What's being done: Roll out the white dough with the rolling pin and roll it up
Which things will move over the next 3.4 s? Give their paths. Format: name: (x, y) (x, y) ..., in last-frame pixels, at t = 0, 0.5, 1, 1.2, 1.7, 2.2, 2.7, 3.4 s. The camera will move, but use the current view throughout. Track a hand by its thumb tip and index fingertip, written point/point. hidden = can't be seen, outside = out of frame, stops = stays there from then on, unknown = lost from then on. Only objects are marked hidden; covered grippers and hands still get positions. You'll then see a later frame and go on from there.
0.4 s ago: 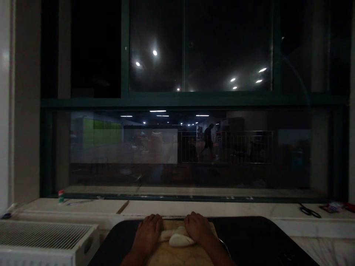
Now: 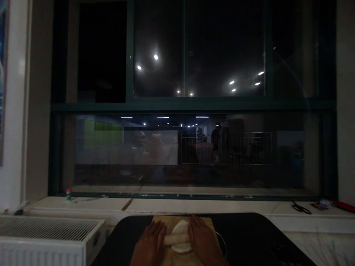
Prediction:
wooden rolling pin: (176, 239) (184, 263) (212, 214) (210, 218) (201, 219) (189, 241) (191, 235) (189, 243)
white dough: (181, 236) (181, 236) (181, 236) (183, 234) (190, 243) stops
right hand: (192, 227)/(188, 219) outside/(197, 248) (222, 227)/(214, 241) (217, 228)/(214, 241) (210, 228)/(212, 240) (195, 246)/(193, 240) (198, 239)/(194, 235) (200, 244)/(197, 233)

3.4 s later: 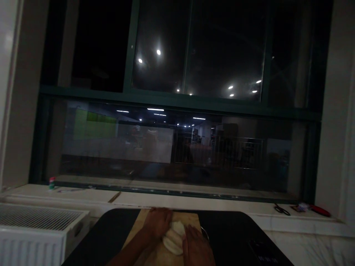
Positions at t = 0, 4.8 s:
wooden rolling pin: (174, 237) (171, 216)
left hand: (171, 214)/(173, 215) (162, 204)/(161, 205)
right hand: (185, 238)/(183, 228) (183, 203)/(181, 207)

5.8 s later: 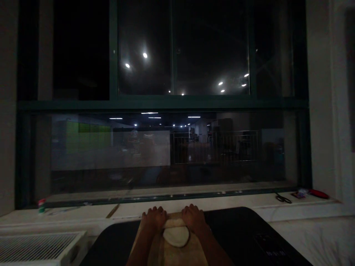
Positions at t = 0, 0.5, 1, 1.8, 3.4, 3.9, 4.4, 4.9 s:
wooden rolling pin: (174, 222) (174, 227) (174, 238) (171, 246) hidden (175, 221) (174, 225) (174, 224)
right hand: (185, 210)/(185, 213) (186, 217)/(186, 220) (188, 236)/(186, 221) (181, 239)/(182, 229) unknown

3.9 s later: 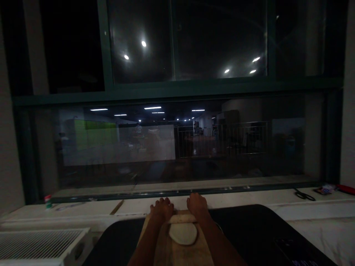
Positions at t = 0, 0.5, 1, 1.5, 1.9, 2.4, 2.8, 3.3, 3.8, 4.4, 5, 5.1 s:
wooden rolling pin: (181, 218) (181, 223) (181, 223) (181, 227) (180, 233) (180, 250) (180, 245) (184, 234) (182, 228) (181, 221) (180, 215) (180, 215)
left hand: (171, 206)/(169, 204) (171, 210)/(171, 211) (172, 217)/(172, 216) (172, 223)/(174, 217) (171, 236)/(174, 223) (167, 256)/(174, 246) (176, 253)/(177, 231) (174, 231)/(171, 230) (173, 219)/(174, 218) (170, 211)/(173, 207) (171, 201)/(172, 200) (171, 200)/(172, 199)
right hand: (190, 199)/(191, 202) (191, 204)/(191, 208) (187, 212)/(191, 218) (188, 219)/(190, 218) (189, 231)/(191, 218) (196, 233)/(195, 234) (187, 228)/(189, 228) (189, 214)/(191, 219) (188, 205)/(190, 211) (189, 200)/(190, 204) stops

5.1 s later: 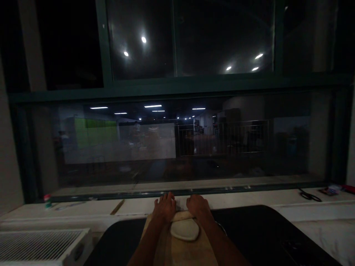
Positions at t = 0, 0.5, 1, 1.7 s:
wooden rolling pin: (182, 215) (182, 218) (183, 227) (181, 248)
left hand: (173, 200)/(173, 199) (175, 208)/(175, 204) (175, 221)/(175, 212) outside/(177, 239)
right hand: (190, 199)/(191, 203) (192, 205)/(191, 207) (193, 215)/(193, 215) (197, 247)/(193, 233)

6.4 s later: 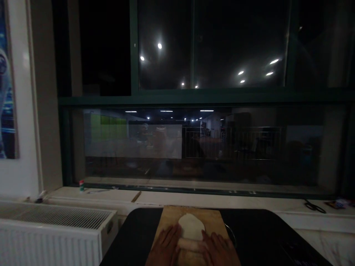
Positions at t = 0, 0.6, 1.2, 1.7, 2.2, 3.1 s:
wooden rolling pin: (190, 245) (198, 226) (203, 235) (196, 222) (200, 221) (201, 231)
left hand: (178, 247)/(184, 229) (186, 219)/(183, 208) (194, 233)/(193, 217) (183, 225)/(186, 214) (185, 216)/(183, 204) (193, 230)/(190, 216)
right hand: (206, 243)/(200, 233) (202, 210)/(196, 207) (211, 226)/(208, 219) (205, 206)/(204, 208) (205, 207)/(200, 207) (211, 229)/(208, 217)

